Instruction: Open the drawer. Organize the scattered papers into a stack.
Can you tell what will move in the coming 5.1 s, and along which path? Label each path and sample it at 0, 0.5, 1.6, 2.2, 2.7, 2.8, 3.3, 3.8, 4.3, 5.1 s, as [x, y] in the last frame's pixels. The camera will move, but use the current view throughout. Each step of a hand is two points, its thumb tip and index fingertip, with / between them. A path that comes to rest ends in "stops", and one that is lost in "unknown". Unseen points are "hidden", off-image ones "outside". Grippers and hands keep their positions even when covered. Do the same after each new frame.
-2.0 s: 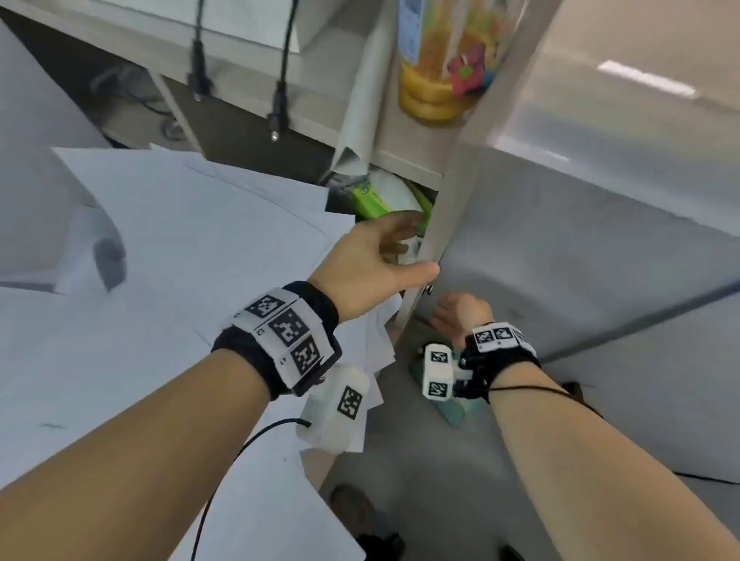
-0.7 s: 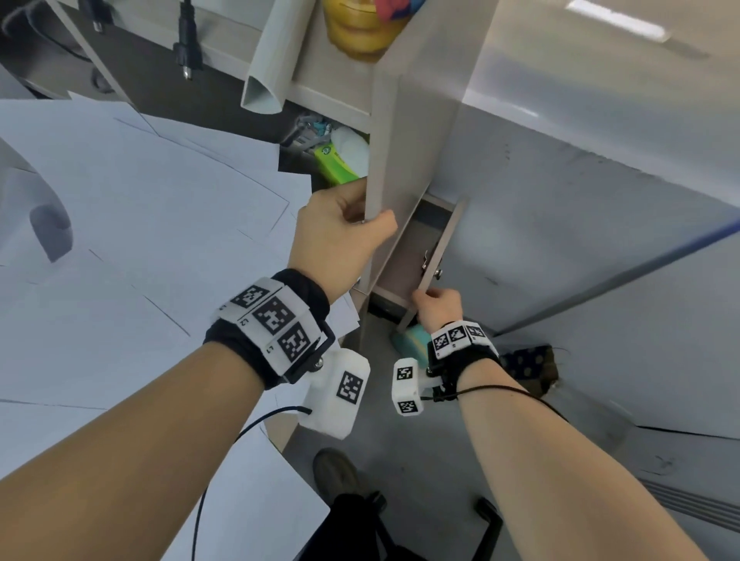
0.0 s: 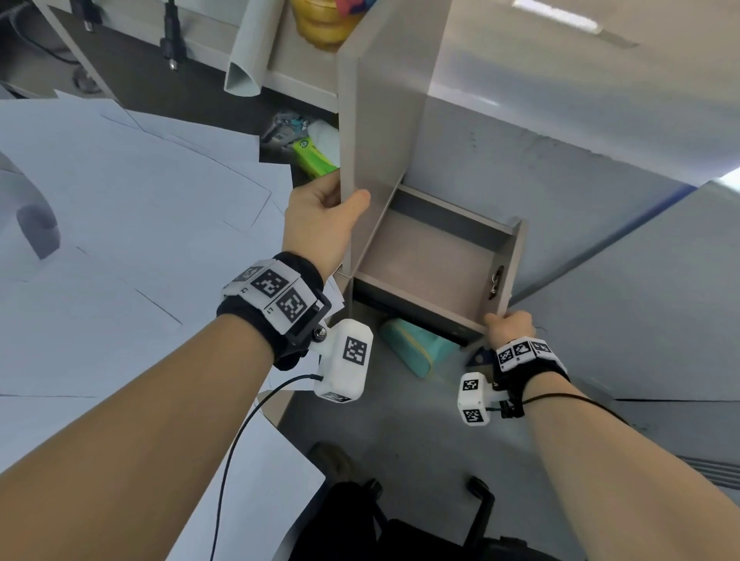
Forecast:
light wooden drawer: [437, 264] [401, 299] stops
main stack of white papers: [145, 226] [145, 226] [136, 258] outside hidden outside outside outside outside outside
left hand: [362, 194]/[372, 175] [186, 264]/[188, 257] [96, 371]/[75, 366] outside/[14, 357] outside outside outside outside outside outside
right hand: [485, 320]/[490, 331] [362, 299]/[357, 307] [243, 219]/[251, 220] outside outside outside [99, 377]/[97, 373] [90, 326]/[97, 317] [109, 411]/[98, 402] outside

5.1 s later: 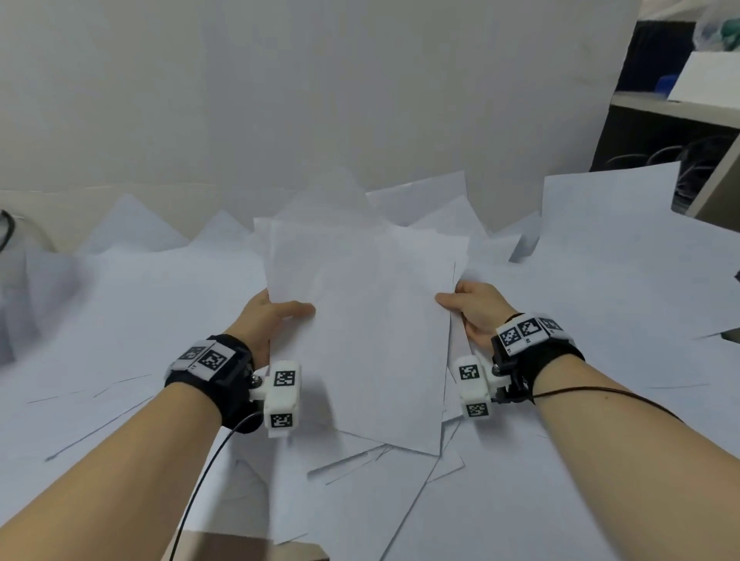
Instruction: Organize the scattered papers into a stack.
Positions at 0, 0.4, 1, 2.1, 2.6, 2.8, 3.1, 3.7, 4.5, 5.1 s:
main stack of white papers: [361, 324] [383, 339] [361, 329] [466, 325] [482, 326] [486, 330] [493, 334] [453, 319] [378, 339] [348, 324]
bunch of loose white sheets: [630, 249] [630, 249] [630, 249] [627, 268] [627, 269] [621, 252] [613, 217] [616, 92] hidden hidden
left hand: [312, 313]/[313, 301] [286, 289]/[291, 300] [307, 329]/[314, 322] [429, 314]/[412, 311] [445, 321]/[427, 316] [444, 323]/[427, 317] [440, 330]/[428, 319] [396, 319]/[400, 322] [316, 309]/[328, 322] [303, 331]/[309, 315]
right hand: [437, 303]/[438, 301] [476, 318]/[472, 311] [414, 288]/[436, 306] [690, 326]/outside [689, 337]/[707, 337] [712, 301]/[717, 295] outside outside [440, 329]/[450, 334] [460, 327]/[458, 331]

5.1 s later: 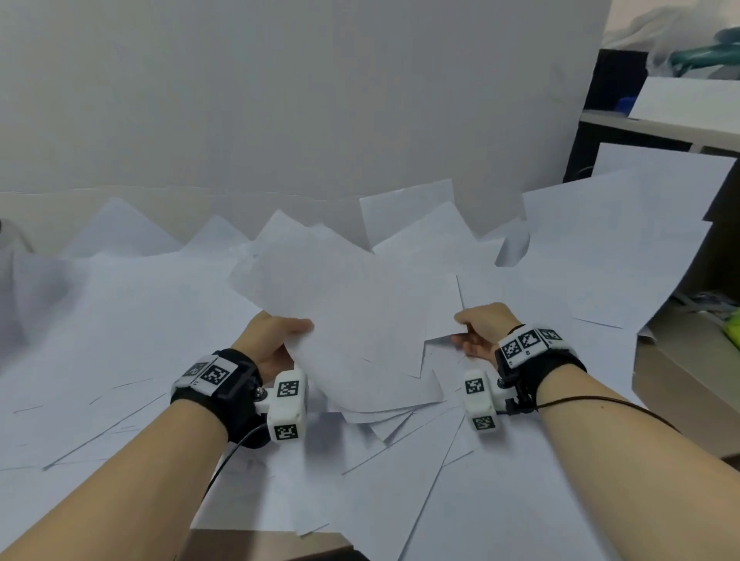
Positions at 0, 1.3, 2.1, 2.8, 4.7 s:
main stack of white papers: [353, 324] [355, 322] [366, 328] [467, 332] [365, 354]
bunch of loose white sheets: [619, 237] [619, 237] [619, 237] [621, 251] [408, 294]
left hand: [311, 331]/[316, 315] [287, 342]/[290, 328] [307, 328]/[311, 320] [427, 322]/[415, 313] [279, 327]/[289, 335]
right hand: [459, 325]/[456, 328] [458, 286]/[466, 290] [466, 286]/[461, 288] [624, 311]/[639, 326] [463, 291]/[472, 286]

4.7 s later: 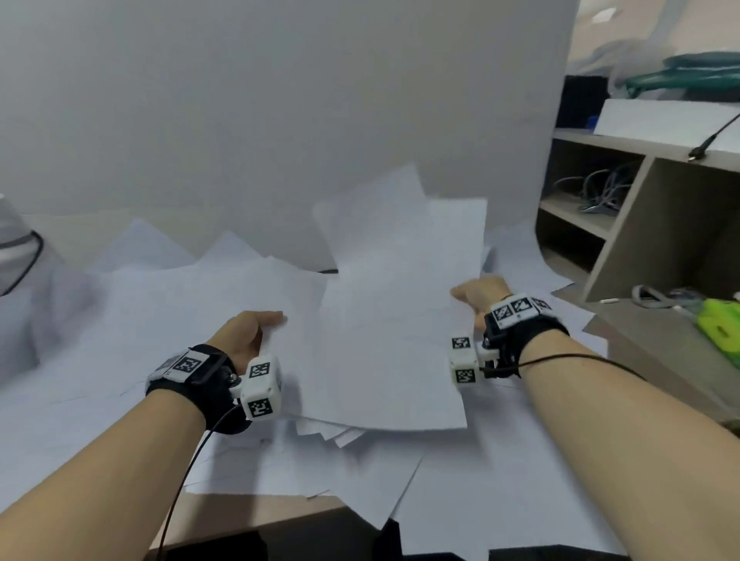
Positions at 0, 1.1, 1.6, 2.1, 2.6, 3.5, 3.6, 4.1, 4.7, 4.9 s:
main stack of white papers: [364, 347] [299, 338] [330, 380] [319, 350] [295, 338] [307, 367] [309, 368] [280, 325] [286, 321] [279, 301]
white paper sheet: hidden [482, 271] [306, 255] hidden hidden hidden hidden hidden hidden hidden
left hand: [287, 322]/[296, 331] [246, 360]/[245, 341] [252, 342]/[261, 339] [267, 341]/[263, 346] [239, 346]/[224, 339] [263, 329]/[241, 349] [263, 346]/[246, 348] [225, 327]/[225, 325] [242, 312]/[236, 308] [231, 292]/[217, 293]
right hand: [450, 289]/[460, 285] [423, 252]/[421, 260] [359, 267]/[355, 263] [374, 334]/[375, 330] [369, 295]/[386, 300] [351, 280]/[343, 275] [350, 283]/[340, 280] [355, 279]/[364, 290] [339, 289]/[360, 298] [331, 288]/[360, 305]

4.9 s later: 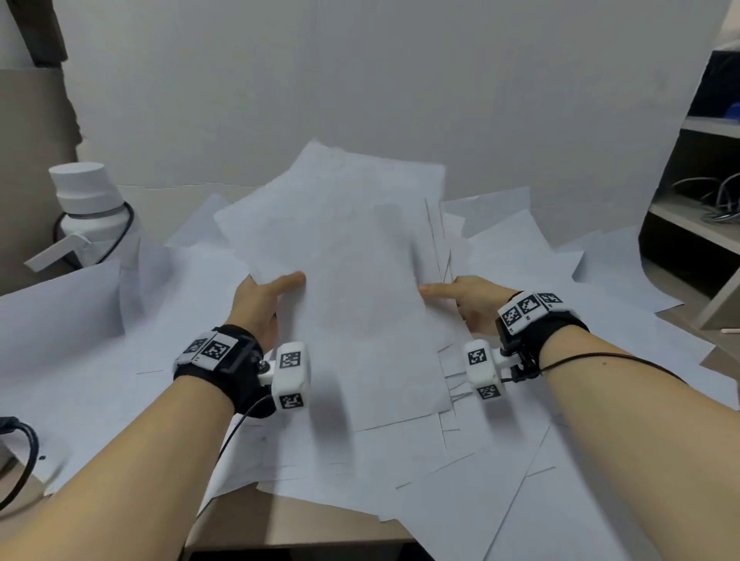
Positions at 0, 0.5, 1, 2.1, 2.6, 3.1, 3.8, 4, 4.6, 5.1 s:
main stack of white papers: [353, 295] [366, 349] [392, 361] [391, 355] [380, 359] [375, 356] [354, 356] [344, 365] stops
left hand: [306, 282]/[291, 280] [291, 279]/[295, 305] [292, 289]/[301, 313] [316, 285]/[314, 312] [327, 334]/[316, 340] [334, 331]/[302, 338] [296, 348]/[310, 314] [284, 352]/[299, 322] [296, 344]/[304, 308] [298, 351]/[300, 331]
right hand: [412, 288]/[435, 307] [423, 333]/[426, 316] [449, 328]/[450, 317] [464, 309]/[452, 296] unknown

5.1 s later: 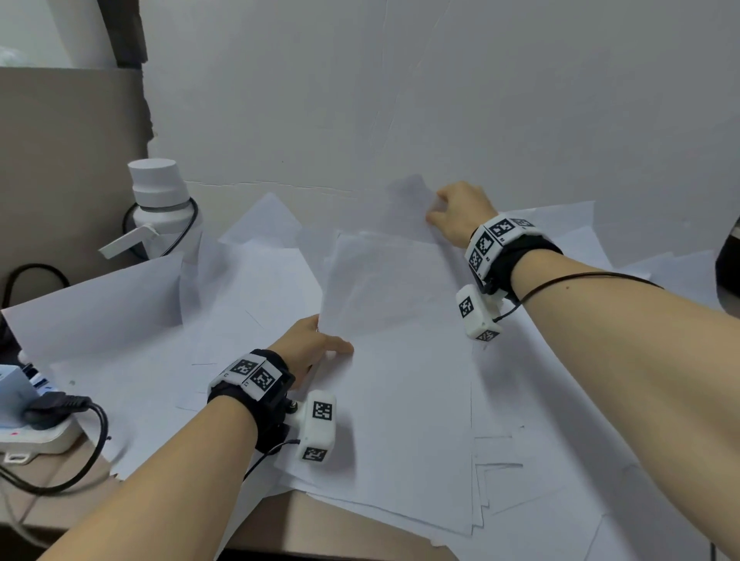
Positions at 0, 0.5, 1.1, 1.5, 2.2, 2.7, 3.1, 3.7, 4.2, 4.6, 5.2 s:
main stack of white papers: [393, 370] [416, 367] [372, 356] [409, 375] [391, 360] [417, 355] [399, 341] [392, 343] [413, 310] [442, 278] [476, 257]
white paper sheet: [405, 211] [427, 156] [495, 315] hidden hidden hidden hidden hidden hidden hidden hidden
left hand: [347, 356]/[348, 336] [356, 346]/[340, 339] [343, 314]/[351, 298] [364, 337]/[370, 331] [362, 339]/[338, 340] [391, 331]/[374, 343] [350, 339]/[347, 328] [348, 330]/[342, 317] [362, 319]/[371, 306] [404, 280]/[403, 264] [439, 231]/[406, 204]
right hand: [435, 213]/[445, 221] [520, 109]/[520, 120] [559, 215]/[557, 217] [464, 262]/[453, 271] [522, 279]/[519, 280] [470, 300]/[459, 300] [493, 312]/[503, 318] [493, 348]/[493, 353] [471, 283]/[473, 297] [508, 260]/[500, 246] [546, 234]/[567, 221]

